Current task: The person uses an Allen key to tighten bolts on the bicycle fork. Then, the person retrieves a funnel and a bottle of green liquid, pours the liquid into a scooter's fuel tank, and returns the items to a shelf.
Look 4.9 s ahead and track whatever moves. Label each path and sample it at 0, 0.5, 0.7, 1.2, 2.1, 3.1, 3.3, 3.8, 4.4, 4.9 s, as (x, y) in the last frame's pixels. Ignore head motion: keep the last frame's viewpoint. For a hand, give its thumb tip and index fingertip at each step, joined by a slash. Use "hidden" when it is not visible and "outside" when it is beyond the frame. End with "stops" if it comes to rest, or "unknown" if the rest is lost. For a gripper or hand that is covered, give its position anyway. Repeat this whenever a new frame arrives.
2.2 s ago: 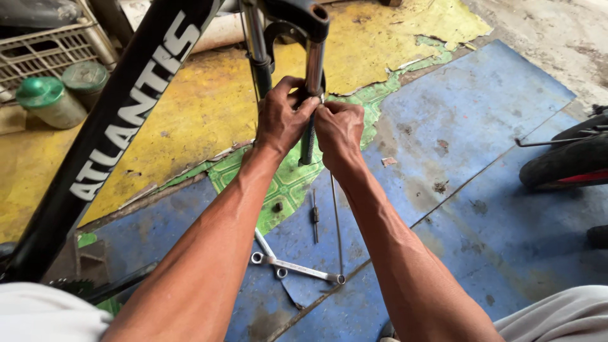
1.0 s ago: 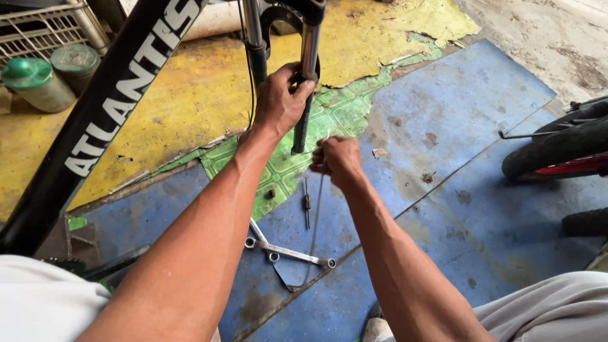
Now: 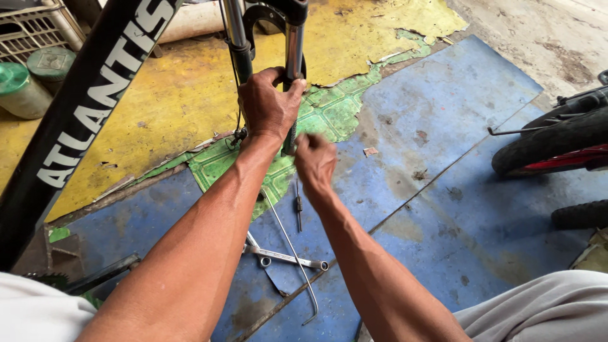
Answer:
left hand: (300, 79)/(292, 75) (292, 74)/(294, 69) (276, 66)/(285, 62) (265, 62)/(273, 59) (272, 57)/(272, 67) (275, 55)/(279, 53) (277, 61)/(281, 61) (275, 58)/(279, 59) (287, 59)/(283, 58) (287, 51)/(273, 51)
right hand: (299, 134)/(298, 136) (298, 94)/(305, 84) (289, 84)/(301, 77) (275, 71)/(288, 68) (264, 59)/(286, 64) (282, 68)/(295, 64) (282, 70)/(294, 66) (282, 65)/(290, 58) (286, 62)/(296, 54) (284, 59)/(298, 49)

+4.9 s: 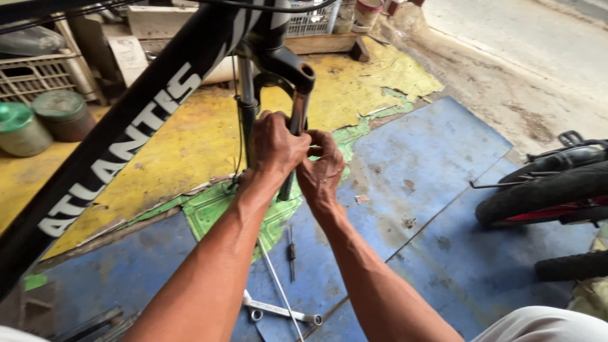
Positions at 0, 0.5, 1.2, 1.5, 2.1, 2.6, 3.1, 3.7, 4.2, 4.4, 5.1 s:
long L-shaped Allen key: (278, 285) (278, 285) (278, 285) (276, 302) (311, 238) (319, 231) (341, 235) (357, 239) (360, 246) (360, 242) (372, 239)
left hand: (299, 134)/(286, 133) (304, 130)/(292, 126) (296, 137)/(291, 138) (292, 140)/(288, 136) (282, 149)/(284, 142) (276, 148)/(279, 142) (282, 150)/(289, 138) (284, 154)/(290, 140) (286, 157)/(289, 143) (285, 155)/(289, 143) (292, 149)/(296, 141)
right hand: (297, 142)/(309, 134) (300, 140)/(312, 133) (287, 246)/(302, 245) (260, 266)/(271, 258) (288, 193)/(286, 193) (296, 174)/(292, 161) (300, 168)/(298, 154) (306, 170)/(300, 157) (303, 172)/(297, 160) (303, 172)/(297, 158) (307, 169)/(300, 156)

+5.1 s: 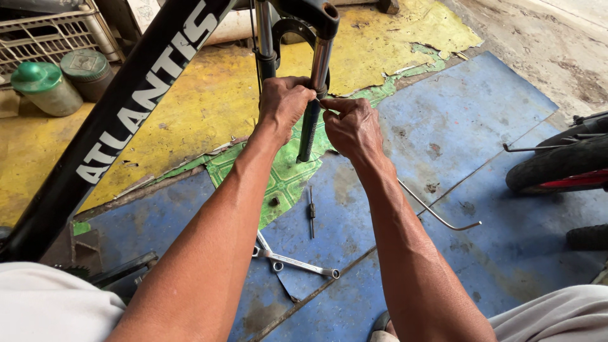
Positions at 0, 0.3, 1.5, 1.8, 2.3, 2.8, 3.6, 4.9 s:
long L-shaped Allen key: (399, 181) (405, 178) (375, 217) (370, 225) (346, 226) (311, 213) stops
left hand: (313, 93)/(317, 85) (317, 91)/(319, 83) (356, 36)/(359, 17) (386, 12)/(388, 7) outside outside outside unknown
right hand: (328, 114)/(322, 100) (335, 112)/(327, 100) (333, 151)/(332, 158) (333, 165)/(333, 172) (314, 174)/(313, 180) (287, 180)/(289, 178) (298, 51)/(316, 62) unknown

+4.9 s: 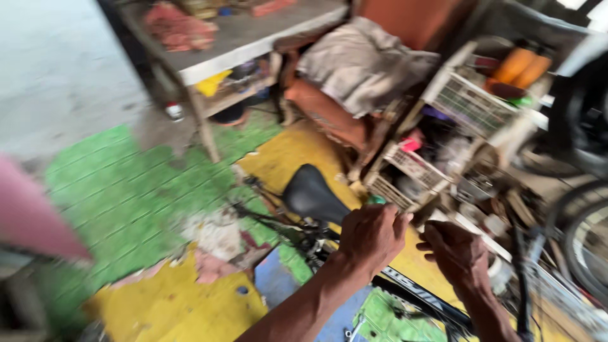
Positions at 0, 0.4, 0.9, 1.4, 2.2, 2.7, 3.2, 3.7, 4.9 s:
left hand: (408, 216)/(393, 223) (367, 216)/(351, 226) (362, 286)/(350, 285) outside outside outside/(400, 322) outside/(457, 328) outside/(448, 327) outside
right hand: (429, 228)/(427, 227) (397, 233)/(392, 227) (395, 298)/(392, 284) (407, 337)/(404, 317) outside/(422, 325) outside/(435, 334) outside outside outside

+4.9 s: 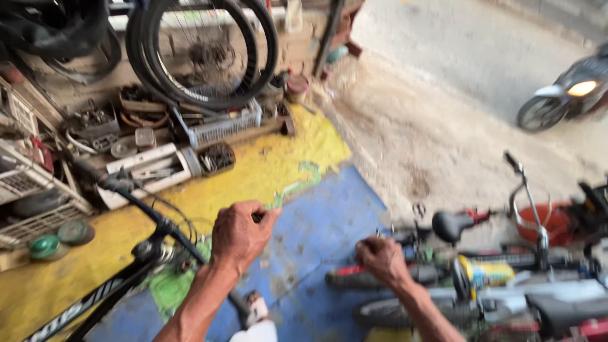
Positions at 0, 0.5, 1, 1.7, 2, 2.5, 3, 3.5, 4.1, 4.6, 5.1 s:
left hand: (279, 210)/(268, 215) (288, 161)/(274, 171) (286, 123)/(275, 133) (296, 77)/(286, 81) (304, 50)/(290, 44) (308, 11)/(298, 11) (303, 21)/(296, 18) (317, 13)/(311, 10) outside outside outside
right hand: (359, 244)/(358, 248) (336, 192)/(336, 196) (331, 146)/(331, 153) (325, 82)/(324, 89) (323, 56)/(321, 63) (320, 16)/(319, 24) (325, 23)/(323, 30) (342, 16)/(339, 24) outside/(379, 3) outside outside

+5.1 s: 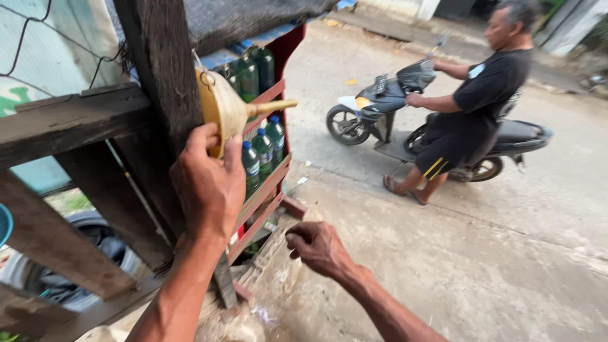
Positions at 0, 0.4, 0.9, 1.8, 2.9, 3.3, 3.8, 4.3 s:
yellowish plastic funnel: (226, 109) (232, 87) (241, 35) (348, 147) (340, 168) (308, 168) (287, 170) (290, 166)
left hand: (235, 135)/(219, 126) (247, 102)/(241, 112) (242, 42)/(243, 53) (358, 170)/(358, 167) (328, 152)/(318, 146) (290, 153)/(283, 156) (267, 159)/(259, 167) (269, 156)/(262, 163)
right hand: (289, 234)/(288, 240) (290, 220)/(289, 227) (318, 195)/(314, 201) (362, 146)/(359, 152) (341, 146)/(336, 146) (299, 126)/(299, 125) (265, 80)/(271, 69) (268, 66)/(278, 51)

